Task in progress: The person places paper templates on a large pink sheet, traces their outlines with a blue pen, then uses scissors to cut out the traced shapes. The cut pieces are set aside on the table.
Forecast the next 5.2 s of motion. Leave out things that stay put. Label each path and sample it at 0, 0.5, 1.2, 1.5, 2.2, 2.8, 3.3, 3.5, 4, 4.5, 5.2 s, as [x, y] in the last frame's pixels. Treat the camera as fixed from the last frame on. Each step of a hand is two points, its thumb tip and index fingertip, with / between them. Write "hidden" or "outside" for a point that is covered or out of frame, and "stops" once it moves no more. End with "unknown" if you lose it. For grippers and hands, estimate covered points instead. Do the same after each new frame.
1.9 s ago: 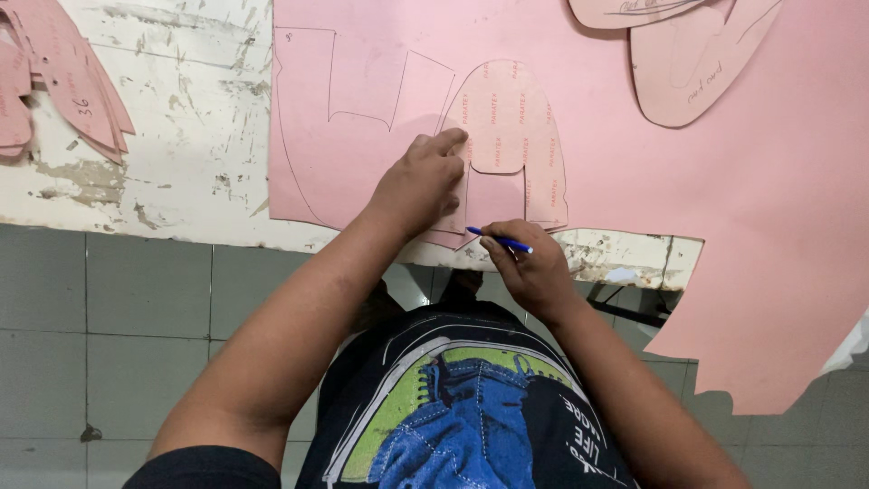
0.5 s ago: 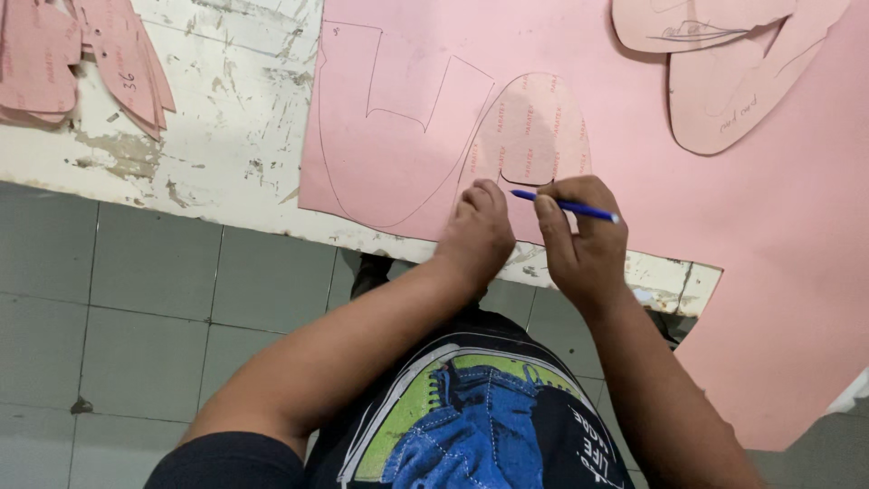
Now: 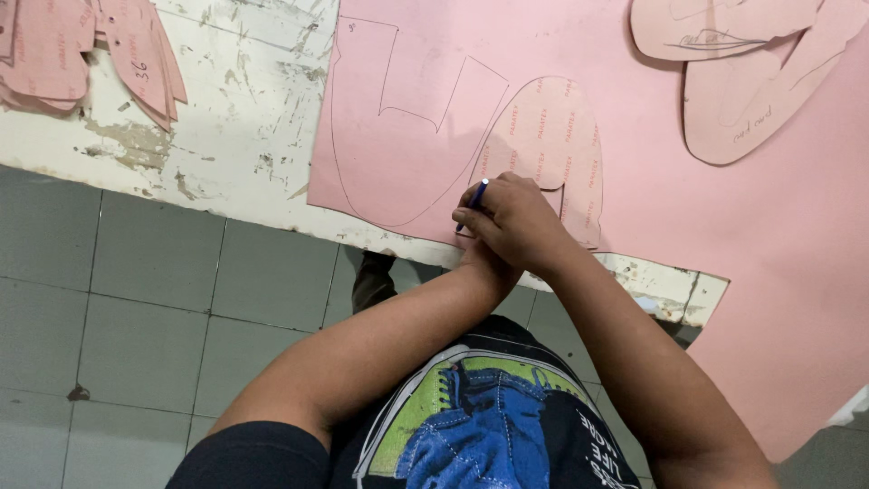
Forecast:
blue pen: [472, 205] [491, 160] [585, 211] [586, 241] [542, 239] [542, 239] [725, 165] [770, 136] [797, 39] [746, 62] outside
U-shaped paper template with red print: [540, 153] [540, 153] [521, 171] [390, 100] [407, 101] [407, 100] [418, 97] [422, 93] [421, 81] [408, 78] [412, 81]
U-shaped paper template with pen scribbles: [706, 26] [706, 26] [706, 26] [706, 26] [706, 26] [706, 26] [706, 26] [706, 26] outside outside outside
U-shaped paper template with handwritten words: [741, 98] [741, 98] [741, 98] [741, 98] [741, 98] [741, 98] [741, 98] [741, 98] [741, 98] [776, 69] [803, 93]
left hand: [511, 258]/[527, 227] [498, 240]/[503, 215] [459, 209]/[448, 176] [367, 166]/[355, 153] [376, 166]/[361, 151] [376, 167]/[361, 150] [386, 168]/[357, 137] [396, 162]/[356, 134] [397, 157]/[361, 129] stops
right hand: [459, 217]/[467, 214] [474, 170]/[483, 167] [572, 223]/[574, 210] [581, 224]/[552, 235] [510, 248]/[511, 241] [515, 249]/[512, 241] [692, 180]/[695, 156] [733, 138]/[735, 130] outside/[780, 8] [707, 81]/[750, 40] outside

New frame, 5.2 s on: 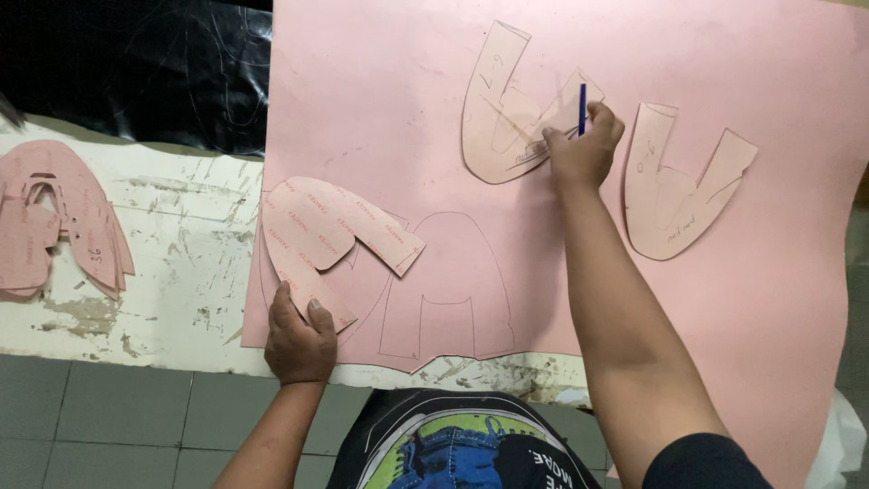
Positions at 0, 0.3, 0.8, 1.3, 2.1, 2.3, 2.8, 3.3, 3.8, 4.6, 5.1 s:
blue pen: [582, 114] [590, 108] [648, 321] [705, 330] [647, 298] [648, 298] [649, 299] [646, 299] [646, 299] [623, 277] [537, 300]
U-shaped paper template with pen scribbles: [517, 126] [511, 142] [569, 251] [607, 306] [590, 303] [592, 304] [596, 306] stops
left hand: [315, 305]/[282, 284] [319, 303]/[288, 282] [334, 310]/[318, 290] [518, 318]/[562, 348] [537, 322]/[518, 271] [534, 323]/[519, 273] [536, 324]/[520, 276] [538, 328]/[520, 274] [538, 328]/[521, 274] [561, 339]/[533, 301] [554, 353]/[551, 340]
right hand: [544, 122]/[600, 98] [555, 142]/[601, 91] [628, 330]/[629, 311] [675, 340]/[675, 326] [620, 310]/[632, 298] [621, 312]/[630, 298] [625, 317]/[633, 281] [626, 317]/[634, 274] [627, 316]/[634, 275] [613, 288]/[611, 276] [531, 315]/[539, 312]

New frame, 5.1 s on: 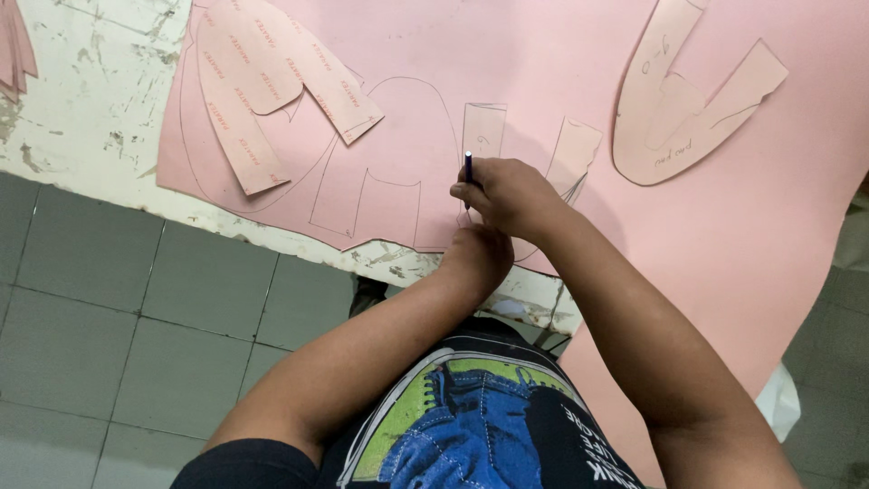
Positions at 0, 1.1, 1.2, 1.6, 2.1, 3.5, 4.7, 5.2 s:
blue pen: [467, 179] [486, 75] [491, 76] [536, 82] [530, 157] [576, 148] [639, 121] [633, 156]
left hand: [486, 254]/[486, 242] [483, 193]/[480, 145] [483, 197]/[485, 154] [483, 196]/[484, 152] [488, 232]/[485, 152] [490, 202]/[525, 170] [494, 196]/[527, 171] [502, 194]/[534, 178]
right hand: [456, 193]/[468, 195] [469, 80]/[477, 80] [477, 81]/[483, 82] [519, 83]/[525, 86] [515, 155]/[519, 153] [563, 148]/[569, 150] [623, 118]/[626, 119] [618, 150]/[619, 151]

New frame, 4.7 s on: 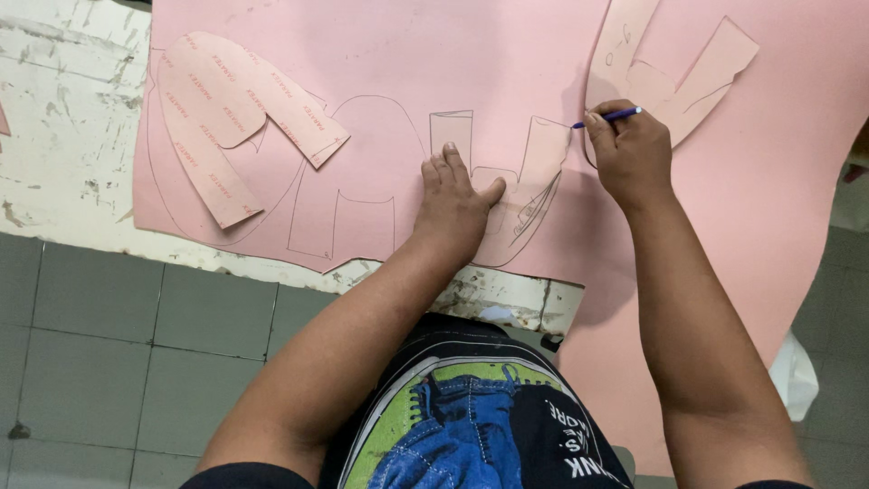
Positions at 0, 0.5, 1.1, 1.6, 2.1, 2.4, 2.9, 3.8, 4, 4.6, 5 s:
blue pen: [607, 118] [605, 154] [539, 277] [489, 269] [510, 197] [546, 226] [538, 226] [589, 125] stops
U-shaped paper template with pen scribbles: [505, 205] [505, 205] [505, 205] [505, 205] [505, 205] [465, 200] [382, 199] [410, 177] stops
left hand: [471, 206]/[502, 178] [478, 204]/[510, 183] [471, 242]/[461, 170] [445, 190]/[457, 176] [434, 187]/[451, 173] [428, 189]/[410, 154] [344, 192]/[328, 157] [355, 186]/[326, 136] stops
right hand: [590, 116]/[594, 117] [588, 149]/[591, 150] [522, 271]/[528, 267] [471, 270]/[478, 262] [493, 194]/[493, 192] [531, 234]/[525, 215] [510, 227]/[501, 215] [554, 113]/[558, 107] stops

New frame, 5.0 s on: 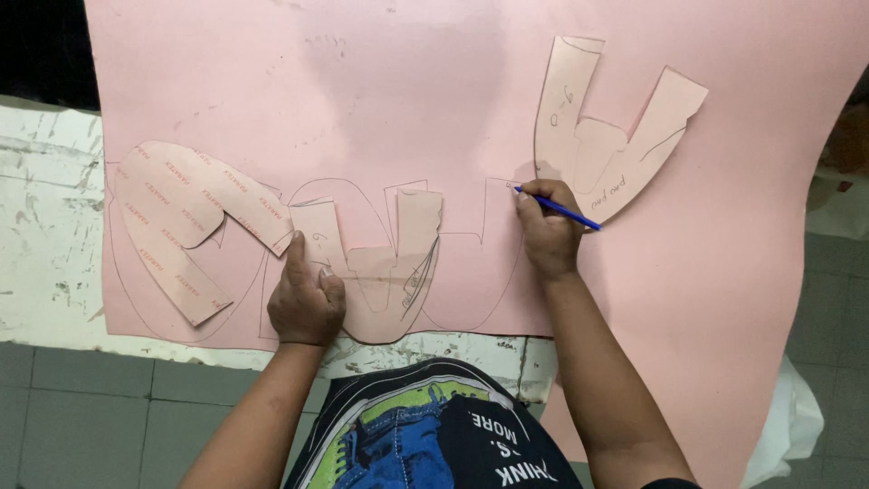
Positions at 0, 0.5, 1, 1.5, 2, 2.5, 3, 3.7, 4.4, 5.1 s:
blue pen: [557, 208] [631, 182] [638, 164] [395, 175] [269, 226] [226, 236] outside outside stops
U-shaped paper template with red print: [191, 216] [191, 216] [191, 184] [180, 172] [139, 191] hidden hidden hidden hidden hidden
U-shaped paper template with pen scribbles: [377, 276] [374, 279] [202, 258] [194, 250] [109, 244] hidden hidden hidden hidden hidden
U-shaped paper template with handwritten words: [597, 155] [598, 155] [600, 147] [364, 179] [249, 262] outside outside outside stops
red-handled scissors: hidden hidden hidden outside outside outside outside outside outside [179, 434]
left hand: [325, 273]/[295, 234] [333, 271]/[291, 230] [154, 243]/[49, 228] [167, 258]/[54, 231] [105, 269]/[120, 246] outside outside outside outside [79, 462]/[105, 415]
right hand: [522, 195]/[526, 191] [581, 186]/[660, 186] [572, 157]/[670, 174] [360, 186]/[374, 192] [230, 248]/[253, 232] [196, 244]/[200, 240] outside outside outside outside

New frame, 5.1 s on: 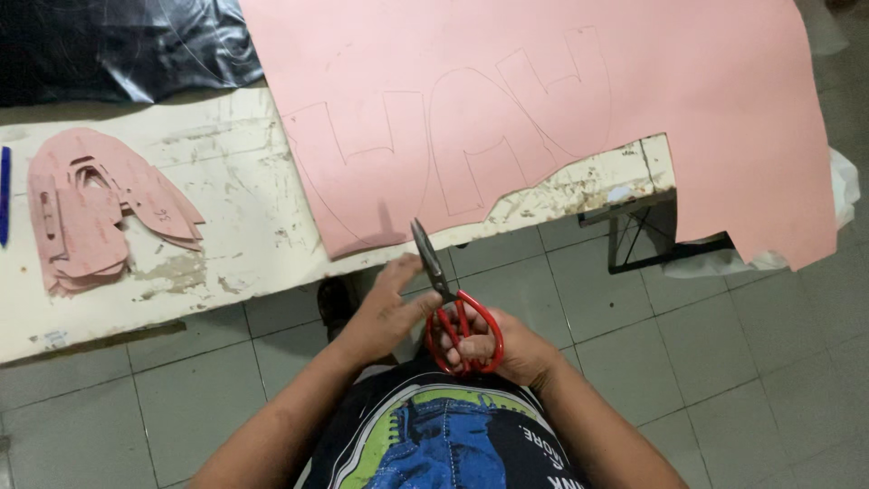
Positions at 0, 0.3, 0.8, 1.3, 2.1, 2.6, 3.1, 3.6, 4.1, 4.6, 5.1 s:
red-handled scissors: [448, 296] [486, 312] [469, 287] [453, 259] [451, 245] [454, 239] [440, 210] [439, 218] [437, 194] [430, 159] [426, 164]
large pink sheet: [557, 102] [553, 109] [543, 126] [550, 119] [546, 124] [538, 126] [533, 125] [533, 125] [530, 116] [523, 103] [507, 90]
left hand: [426, 289]/[420, 257] [333, 230]/[316, 227] [329, 234]/[336, 219] [404, 211]/[421, 218] [403, 217]/[418, 226] [406, 215]/[420, 222] [390, 217]/[402, 220] [387, 212]/[403, 218] [383, 197]/[399, 204] [377, 196]/[392, 201] [358, 196]/[355, 197]
right hand: [456, 348]/[439, 324] [487, 322]/[482, 318] [476, 288]/[456, 300] [451, 258]/[442, 277] [433, 250]/[432, 266] [436, 239]/[429, 251] [425, 203]/[416, 224] [417, 211]/[411, 223] [414, 189]/[404, 192] [406, 156]/[394, 164] [410, 151]/[399, 166]

